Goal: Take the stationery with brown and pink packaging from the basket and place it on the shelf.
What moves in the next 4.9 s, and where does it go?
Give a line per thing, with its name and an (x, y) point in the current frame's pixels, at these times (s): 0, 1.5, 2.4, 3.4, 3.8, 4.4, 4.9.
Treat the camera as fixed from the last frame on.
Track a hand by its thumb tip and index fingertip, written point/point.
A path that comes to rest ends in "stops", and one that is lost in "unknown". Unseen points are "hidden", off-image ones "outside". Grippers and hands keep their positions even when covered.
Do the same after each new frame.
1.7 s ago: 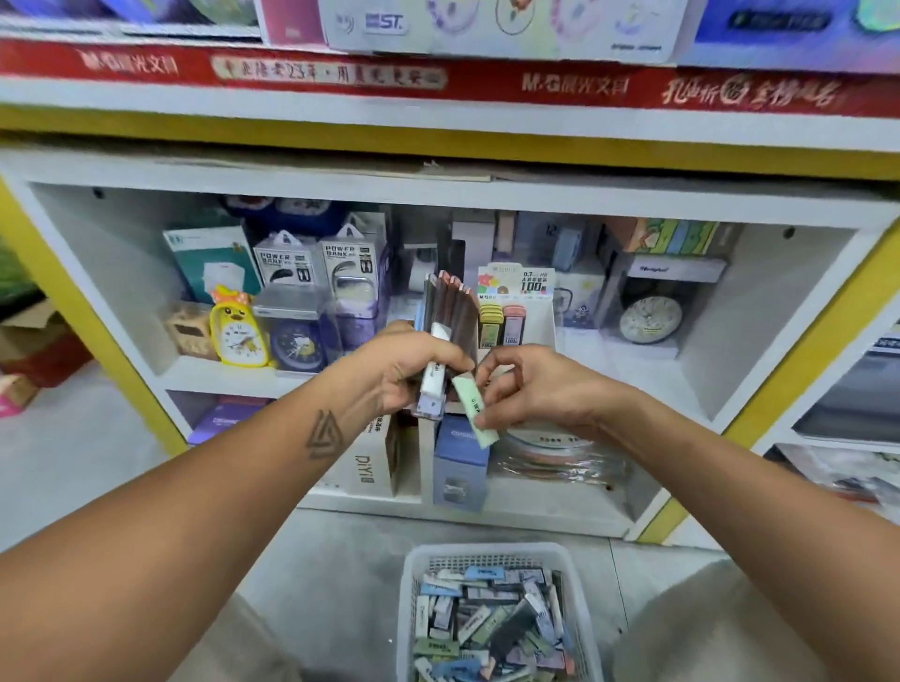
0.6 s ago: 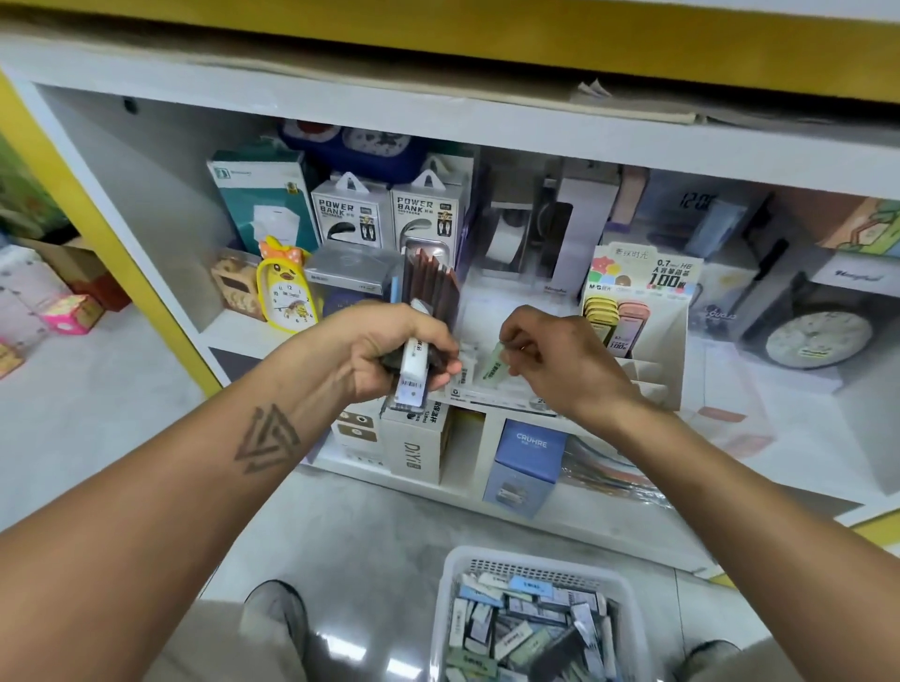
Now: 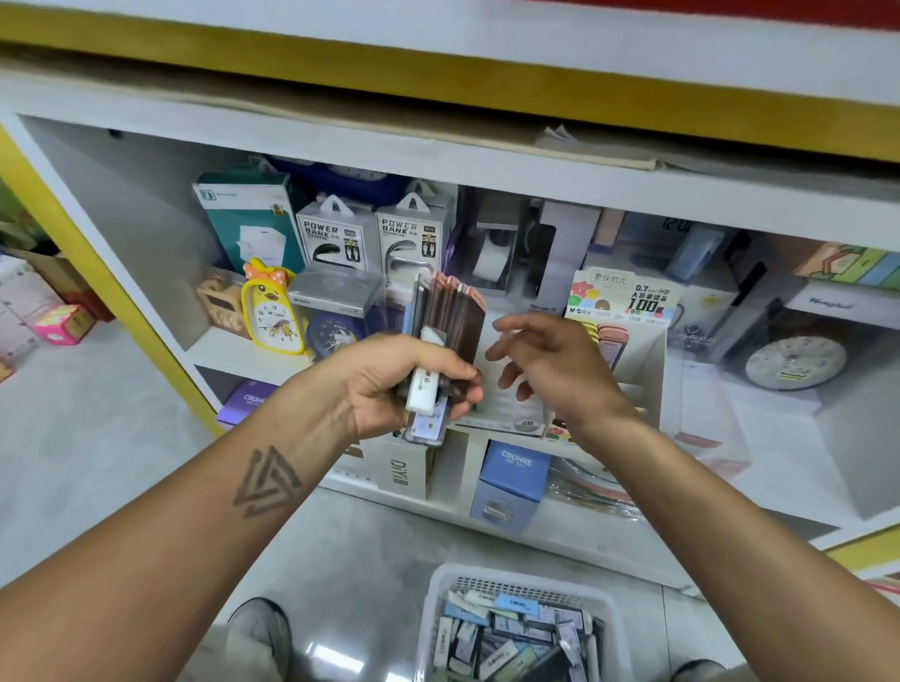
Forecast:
white eraser: (425, 382) (544, 381) (541, 382) (553, 384) (542, 384) (557, 397) (562, 398)
bunch of brown and pink pencil lead cases: (447, 321) (564, 324) (552, 315) (554, 317) (543, 313) (568, 326) (569, 319)
white-capped pencil lead case: hidden hidden (669, 346) (652, 362) (645, 368) hidden hidden
pink-capped brown pencil lead case: hidden hidden (596, 357) (634, 368) (634, 350) hidden hidden
white-capped pencil lead case: hidden hidden hidden hidden hidden (579, 400) (618, 387)
left hand: (471, 389)/(475, 382) (589, 380)/(589, 382) (586, 382)/(580, 371) (597, 378)/(591, 363) (577, 380)/(569, 366) (592, 401)/(605, 387) (593, 396)/(604, 374)
right hand: (502, 338)/(492, 331) (643, 340)/(634, 329) (695, 324)/(678, 299) (660, 332)/(658, 320) (652, 335)/(654, 317) (640, 331)/(624, 331) (651, 338)/(650, 326)

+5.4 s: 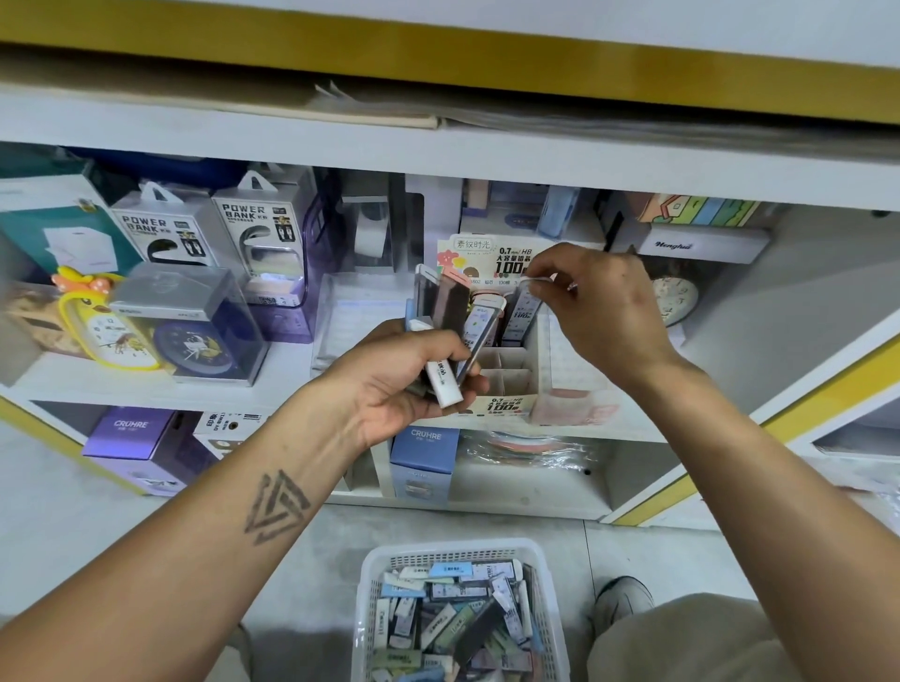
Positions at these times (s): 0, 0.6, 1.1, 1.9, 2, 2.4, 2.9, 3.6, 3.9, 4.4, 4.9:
white eraser: (440, 374) (432, 371) (432, 372) (427, 396) (424, 396) (395, 388) (391, 373) (405, 382) (408, 386) (390, 383) (425, 360)
blue eraser: hidden hidden (412, 307) (442, 326) (444, 330) (404, 314) (382, 306) (407, 313) (415, 318) (399, 316) (410, 338)
bunch of brown and pink pencil lead cases: (447, 309) (429, 299) (456, 317) (473, 362) (476, 361) (438, 349) (420, 323) (449, 329) (454, 332) (489, 337) (488, 333)
white-capped pencil lead case: (477, 335) (497, 330) (525, 310) (520, 318) (520, 320) (517, 324) hidden hidden hidden hidden hidden
white-capped pencil lead case: hidden hidden hidden (473, 337) (479, 323) (497, 288) (529, 310) (517, 324) stops
left hand: (466, 364)/(470, 356) (459, 358)/(465, 340) (467, 355)/(464, 351) (491, 386)/(494, 363) (491, 392)/(496, 368) (436, 365)/(443, 352) (424, 346)/(428, 336) (452, 355)/(450, 334) (464, 358)/(459, 335) (448, 337)/(434, 342) (433, 340)/(447, 337)
right hand: (536, 280)/(532, 272) (513, 287)/(510, 271) (540, 284)/(533, 273) (480, 302)/(481, 295) (493, 286)/(493, 279) (533, 256)/(538, 262) (539, 284)/(532, 268) (527, 302)/(522, 299) (519, 293)/(507, 284) (515, 297)/(517, 289) (497, 315)/(495, 308)

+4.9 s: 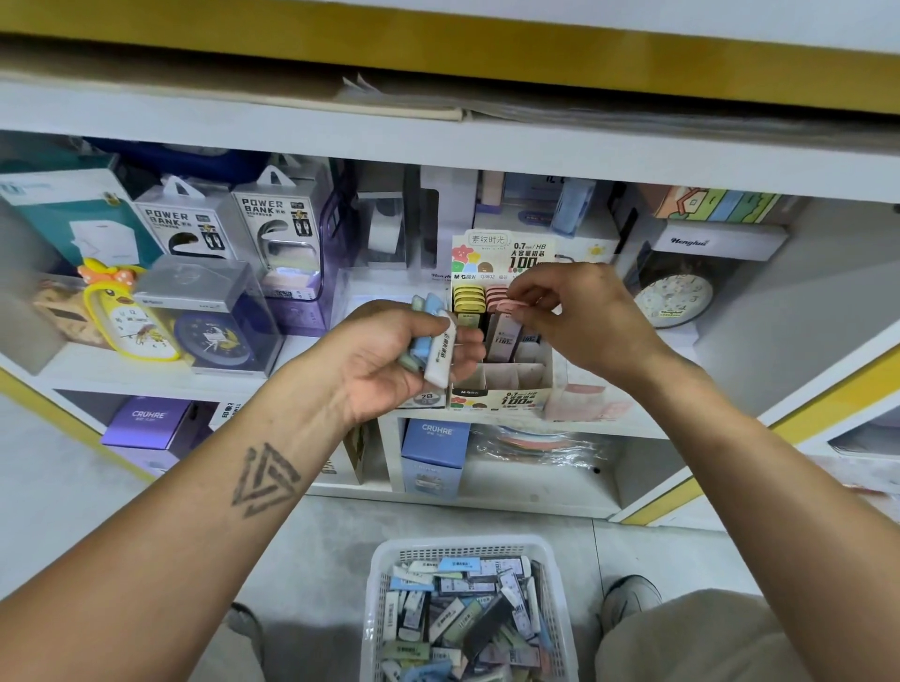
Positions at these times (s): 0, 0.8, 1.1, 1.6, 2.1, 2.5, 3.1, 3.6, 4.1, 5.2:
white eraser: (440, 353) (459, 349) (413, 342) (374, 335) (344, 346) (337, 354) hidden hidden hidden hidden
blue eraser: (426, 330) (415, 323) (328, 312) (278, 307) (265, 325) (257, 331) (329, 336) (378, 338) (465, 318) (397, 375)
green eraser: (411, 360) (401, 307) (311, 326) (253, 306) (239, 329) (232, 330) (293, 333) (345, 295) (373, 324) (358, 324)
left hand: (449, 333)/(462, 331) (441, 324)/(436, 316) (335, 294)/(354, 293) (274, 296)/(303, 294) (266, 317)/(281, 316) (263, 327)/(270, 320) (320, 349)/(337, 337) (372, 328)/(381, 305) (384, 294)/(402, 301) (348, 346)/(370, 313)
right hand: (512, 310)/(510, 303) (473, 327)/(466, 309) (441, 321)/(426, 320) (401, 307)/(392, 301) (357, 332)/(352, 326) (347, 338)/(342, 340) (343, 312)/(343, 310) (385, 358)/(392, 335) (479, 299)/(482, 297) (397, 312)/(389, 301)

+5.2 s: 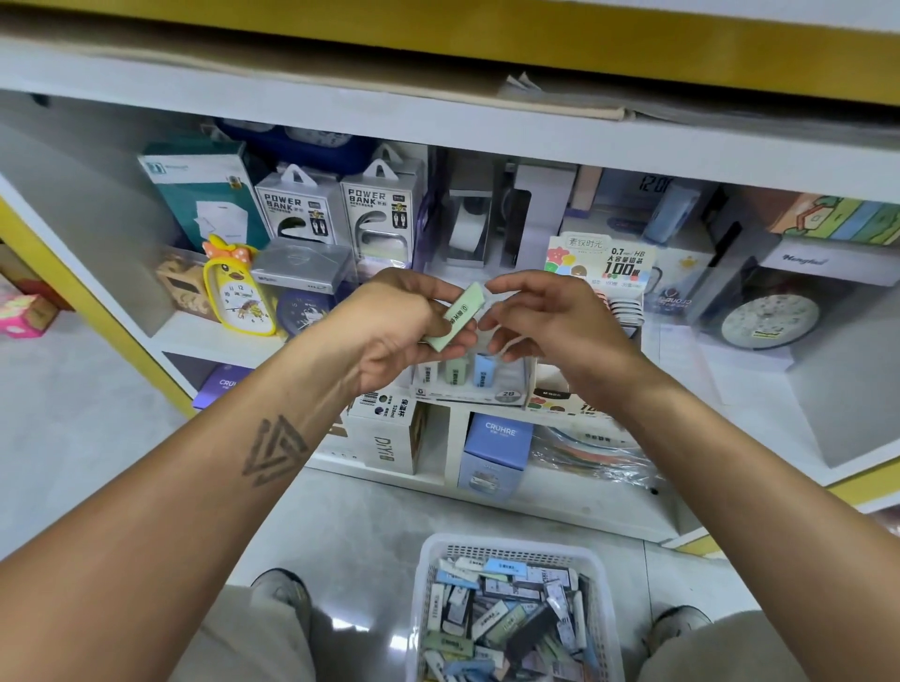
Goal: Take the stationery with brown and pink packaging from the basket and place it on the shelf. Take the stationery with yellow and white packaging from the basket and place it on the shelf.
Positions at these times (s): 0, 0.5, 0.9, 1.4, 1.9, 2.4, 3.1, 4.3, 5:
green eraser: (456, 316) (473, 313) (475, 332) (456, 347) stops
bunch of yellow and white pencil lead cases: hidden hidden hidden hidden hidden hidden hidden (559, 636) (517, 618)
left hand: (445, 337)/(467, 306) (403, 309)/(417, 291) (421, 366)/(430, 325) (407, 390)/(426, 334) (393, 379)/(424, 326) (459, 523)/(464, 513) (487, 669)/(482, 632) (537, 641)/(528, 627) (513, 614)/(494, 638)
right hand: (495, 308)/(486, 296) (497, 282)/(500, 295) (480, 305)/(488, 313) (462, 338)/(460, 329) (493, 322)/(463, 308) (530, 537)/(510, 535) (555, 675)/(563, 673) (544, 645)/(558, 642) (519, 613)/(521, 601)

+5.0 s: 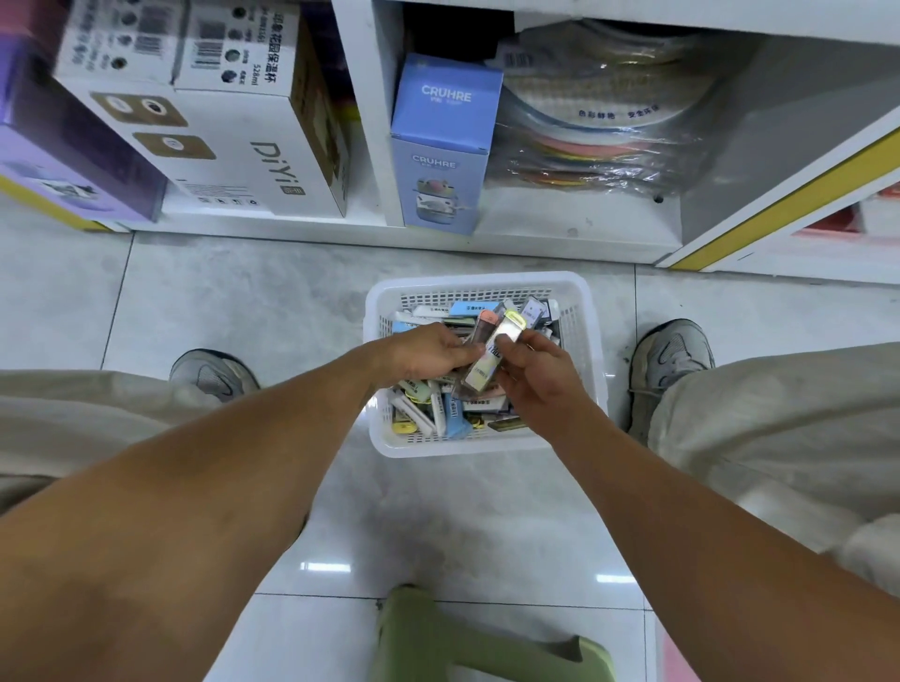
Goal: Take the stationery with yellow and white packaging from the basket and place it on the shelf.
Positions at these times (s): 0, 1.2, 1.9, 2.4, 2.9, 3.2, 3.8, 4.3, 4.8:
bunch of yellow and white pencil lead cases: (492, 352) (516, 323) (530, 340) (520, 321) (486, 279) (490, 144) outside outside outside
white-capped pencil lead case: hidden hidden hidden hidden (471, 341) (495, 275) hidden outside outside
left hand: (487, 347)/(467, 375) (486, 343)/(491, 330) (496, 366)/(500, 316) (498, 355)/(496, 327) (484, 329)/(500, 304) (516, 234)/(552, 196) outside outside outside
right hand: (495, 346)/(496, 334) (531, 370)/(550, 347) (536, 377)/(549, 365) (541, 367)/(546, 348) (537, 325)/(526, 300) (569, 200)/(569, 191) unknown

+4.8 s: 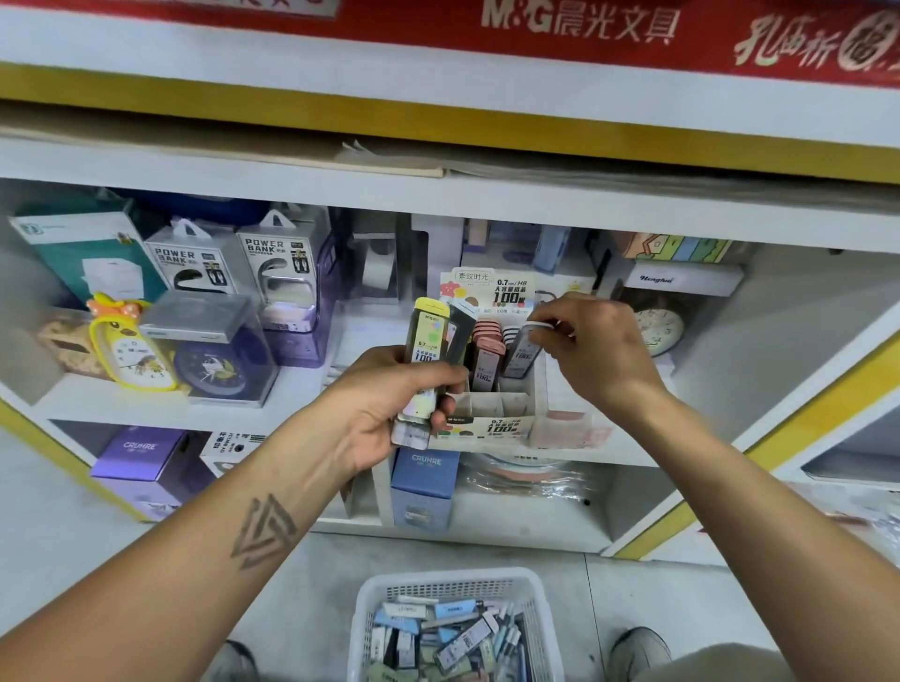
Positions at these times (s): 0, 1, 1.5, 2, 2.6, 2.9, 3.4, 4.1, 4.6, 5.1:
bunch of yellow and white pencil lead cases: (425, 363) (449, 371) (431, 360) (405, 355) (423, 355) (426, 348) (423, 347) (432, 352) (423, 350) (427, 358)
white-capped pencil lead case: (523, 352) (516, 378) (516, 378) (516, 378) (516, 378) (516, 378) (516, 378) hidden hidden hidden
white-capped pencil lead case: hidden hidden (465, 347) (441, 356) (457, 353) (472, 355) (518, 354) (521, 363) (514, 371) hidden
left hand: (468, 380)/(461, 374) (479, 349)/(497, 368) (454, 327)/(480, 359) (432, 324)/(448, 344) (445, 323)/(458, 338) (447, 321)/(458, 331) (443, 321)/(453, 328) (452, 324)/(461, 336) (446, 322)/(452, 332) (449, 327)/(460, 338)
right hand: (533, 328)/(532, 321) (489, 316)/(497, 310) (460, 364)/(461, 322) (452, 360)/(456, 324) (455, 345)/(466, 316) (478, 341)/(493, 332) (511, 349)/(517, 341) (549, 351)/(509, 320) (509, 343)/(503, 335) (496, 331)/(489, 335)

